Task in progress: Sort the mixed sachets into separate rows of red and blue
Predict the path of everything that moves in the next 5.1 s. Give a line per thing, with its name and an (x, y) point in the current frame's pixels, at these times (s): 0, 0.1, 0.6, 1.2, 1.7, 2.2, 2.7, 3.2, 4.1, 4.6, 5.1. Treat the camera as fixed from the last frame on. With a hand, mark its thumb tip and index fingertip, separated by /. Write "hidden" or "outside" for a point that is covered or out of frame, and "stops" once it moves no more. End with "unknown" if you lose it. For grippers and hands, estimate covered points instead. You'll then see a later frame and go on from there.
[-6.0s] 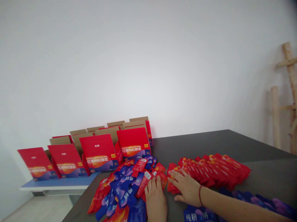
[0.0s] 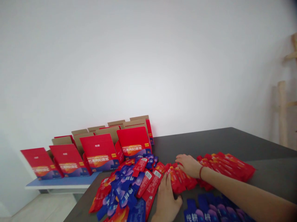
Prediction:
red sachet: (140, 166) (140, 166) (140, 166) (140, 165) (147, 173) (160, 179) (164, 195) (166, 194) (173, 179) hidden hidden
left hand: (177, 197)/(169, 174) (177, 197)/(170, 175) (180, 193)/(174, 172) (180, 186)/(178, 177) (182, 191)/(181, 180) (164, 203)/(167, 218) (168, 207)/(164, 209) (172, 210)/(169, 218) (172, 194)/(168, 178) (175, 191)/(172, 176) (176, 194)/(169, 173)
right hand: (179, 165)/(176, 163) (182, 162)/(180, 160) (177, 162)/(174, 162) (142, 173)/(136, 168) (150, 176)/(144, 175) (165, 169)/(163, 172) (164, 177)/(166, 179) (173, 221)/outside unknown

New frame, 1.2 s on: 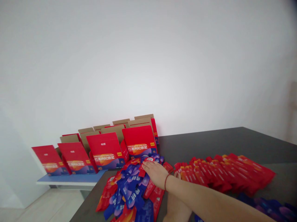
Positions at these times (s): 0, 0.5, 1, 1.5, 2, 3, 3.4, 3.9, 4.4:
red sachet: (146, 164) (153, 173) (167, 180) (172, 196) (175, 196) (181, 180) hidden hidden hidden
left hand: (188, 188)/(186, 178) (190, 193)/(189, 182) (172, 205)/(176, 221) (177, 210)/(172, 211) (181, 213)/(178, 221) (180, 196)/(175, 179) (183, 193)/(179, 177) (184, 196)/(176, 173) (186, 198)/(185, 181)
right hand: (148, 172)/(142, 167) (157, 176)/(151, 175) (173, 169)/(170, 173) (172, 177)/(173, 180) outside unknown

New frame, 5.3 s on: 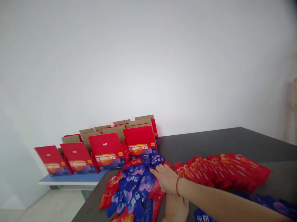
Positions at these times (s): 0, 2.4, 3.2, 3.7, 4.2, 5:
red sachet: (158, 189) (158, 189) (158, 189) (164, 183) (165, 184) (178, 183)
left hand: (182, 196)/(181, 183) (181, 204)/(178, 180) (176, 202)/(169, 178) (174, 196)/(165, 175) (169, 194)/(160, 175) (157, 178)/(151, 171)
right hand: (162, 192)/(151, 172) (182, 180)/(183, 187) (179, 187)/(174, 182) (171, 179)/(167, 178) (172, 191)/(160, 176) (176, 170)/(170, 170)

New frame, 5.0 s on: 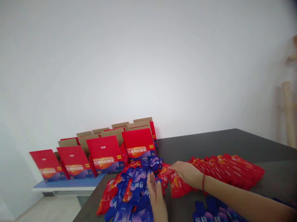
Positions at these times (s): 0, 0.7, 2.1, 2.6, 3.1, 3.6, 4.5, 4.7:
red sachet: (177, 184) (174, 199) (172, 188) (173, 186) (181, 188) stops
left hand: (157, 181)/(150, 174) (163, 180)/(166, 180) (167, 185)/(166, 179) (174, 198)/(170, 180) (179, 204)/(173, 181) (177, 203)/(175, 189) (175, 204)/(177, 193) (175, 203)/(177, 191)
right hand: (174, 172)/(169, 172) (177, 213)/(171, 209) (174, 192)/(168, 183) (173, 195)/(171, 184) (168, 173)/(168, 174) (164, 170)/(162, 169) (167, 174)/(165, 173) (167, 169)/(167, 171)

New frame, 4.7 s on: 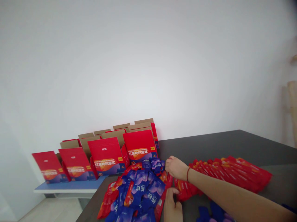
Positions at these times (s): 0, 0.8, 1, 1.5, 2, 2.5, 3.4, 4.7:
red sachet: (168, 178) (169, 198) (170, 201) (174, 200) (175, 204) (175, 205) (166, 191) (174, 181)
left hand: (178, 207)/(179, 195) (160, 181)/(165, 181) (159, 181)/(166, 183) (165, 182)/(166, 181) (164, 181)/(166, 185) (165, 182)/(167, 184) (162, 183)/(161, 178) (178, 207)/(175, 185)

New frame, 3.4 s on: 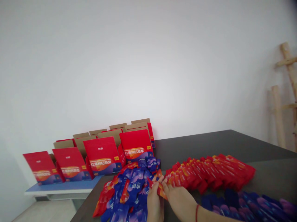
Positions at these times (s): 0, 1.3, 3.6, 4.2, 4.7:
red sachet: (161, 188) (169, 178) (176, 184) hidden hidden
blue sachet: hidden (157, 187) (157, 187) (157, 182) (165, 181)
left hand: (158, 181)/(157, 176) (172, 203)/(170, 182) (176, 211)/(174, 188) (166, 196)/(171, 197) (159, 181)/(157, 181)
right hand: (172, 193)/(163, 183) (171, 193)/(167, 184) (172, 187)/(167, 185) (158, 181)/(158, 175) (168, 183)/(167, 183)

